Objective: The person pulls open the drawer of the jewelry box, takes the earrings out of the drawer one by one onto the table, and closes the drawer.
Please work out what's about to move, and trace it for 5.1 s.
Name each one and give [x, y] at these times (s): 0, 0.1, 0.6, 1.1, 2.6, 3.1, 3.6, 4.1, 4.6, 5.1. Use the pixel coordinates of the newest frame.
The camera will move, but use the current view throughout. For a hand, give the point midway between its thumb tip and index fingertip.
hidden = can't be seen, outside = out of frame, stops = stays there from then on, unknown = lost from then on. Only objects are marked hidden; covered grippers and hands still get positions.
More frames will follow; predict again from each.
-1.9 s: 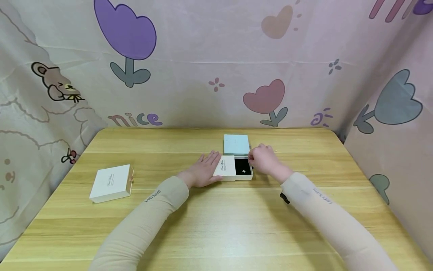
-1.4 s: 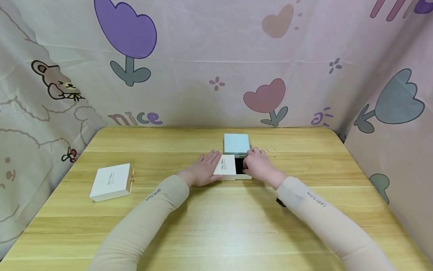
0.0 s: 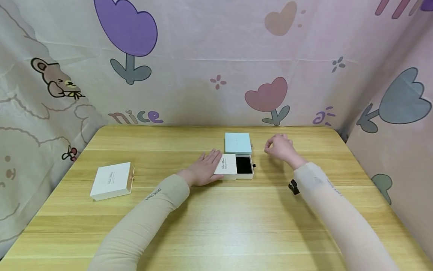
small stud earring: [266, 153] [269, 153] [271, 155] [271, 155] hidden hidden [276, 156] stops
right hand: [264, 151] [267, 152] [269, 155] [270, 155] [246, 166] [243, 166] [237, 166] [233, 166] [227, 167] [227, 168]

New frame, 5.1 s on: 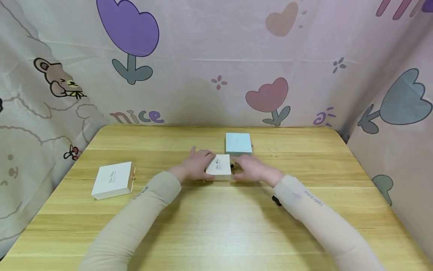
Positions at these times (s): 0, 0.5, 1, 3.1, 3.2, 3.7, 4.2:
small cream jewelry box with black pull tab: [219, 166] [208, 152] [210, 143] stops
larger white jewelry box with peach drawer: [113, 179] [113, 179] [113, 179] [155, 167] [161, 167] [191, 170] [197, 170]
left hand: [211, 167] [200, 155] [201, 146] [148, 168] [153, 168] [185, 172] [190, 172]
right hand: [228, 168] [251, 168] [259, 170] stops

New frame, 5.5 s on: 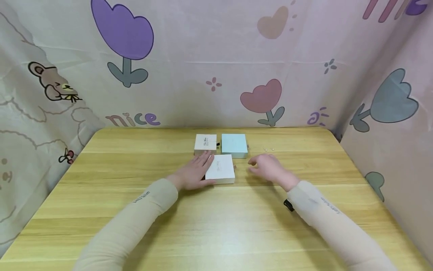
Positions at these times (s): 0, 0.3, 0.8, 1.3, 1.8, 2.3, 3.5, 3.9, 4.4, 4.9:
right hand: [245, 167] [239, 168] [236, 167] [237, 170] [238, 170] [246, 169] [257, 168] [260, 168] [259, 168] [244, 163]

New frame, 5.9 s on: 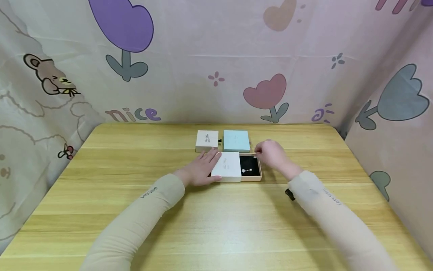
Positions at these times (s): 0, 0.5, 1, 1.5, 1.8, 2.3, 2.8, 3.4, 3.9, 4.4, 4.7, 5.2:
pearl drop earring: [256, 156] [279, 151] [281, 154] stops
pearl drop earring: [246, 170] [246, 170] [246, 170] [246, 170] [246, 170] [246, 170] [246, 170] [247, 169] [262, 158] [286, 150] [288, 154] [291, 158]
right hand: [253, 153] [278, 149] [281, 153] [285, 153] [276, 148] [247, 169] [249, 173] [248, 171] [260, 157] [286, 149] [289, 153] [293, 159]

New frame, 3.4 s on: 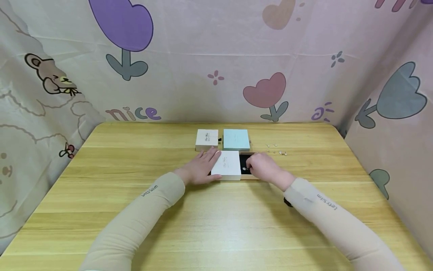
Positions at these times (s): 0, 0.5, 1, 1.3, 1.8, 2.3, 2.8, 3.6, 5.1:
pearl drop earring: [246, 168] [261, 156] [285, 149] [288, 153] [291, 156] stops
right hand: [248, 169] [260, 155] [285, 148] [289, 152] [293, 157] [284, 152] [253, 166] [251, 167] unknown

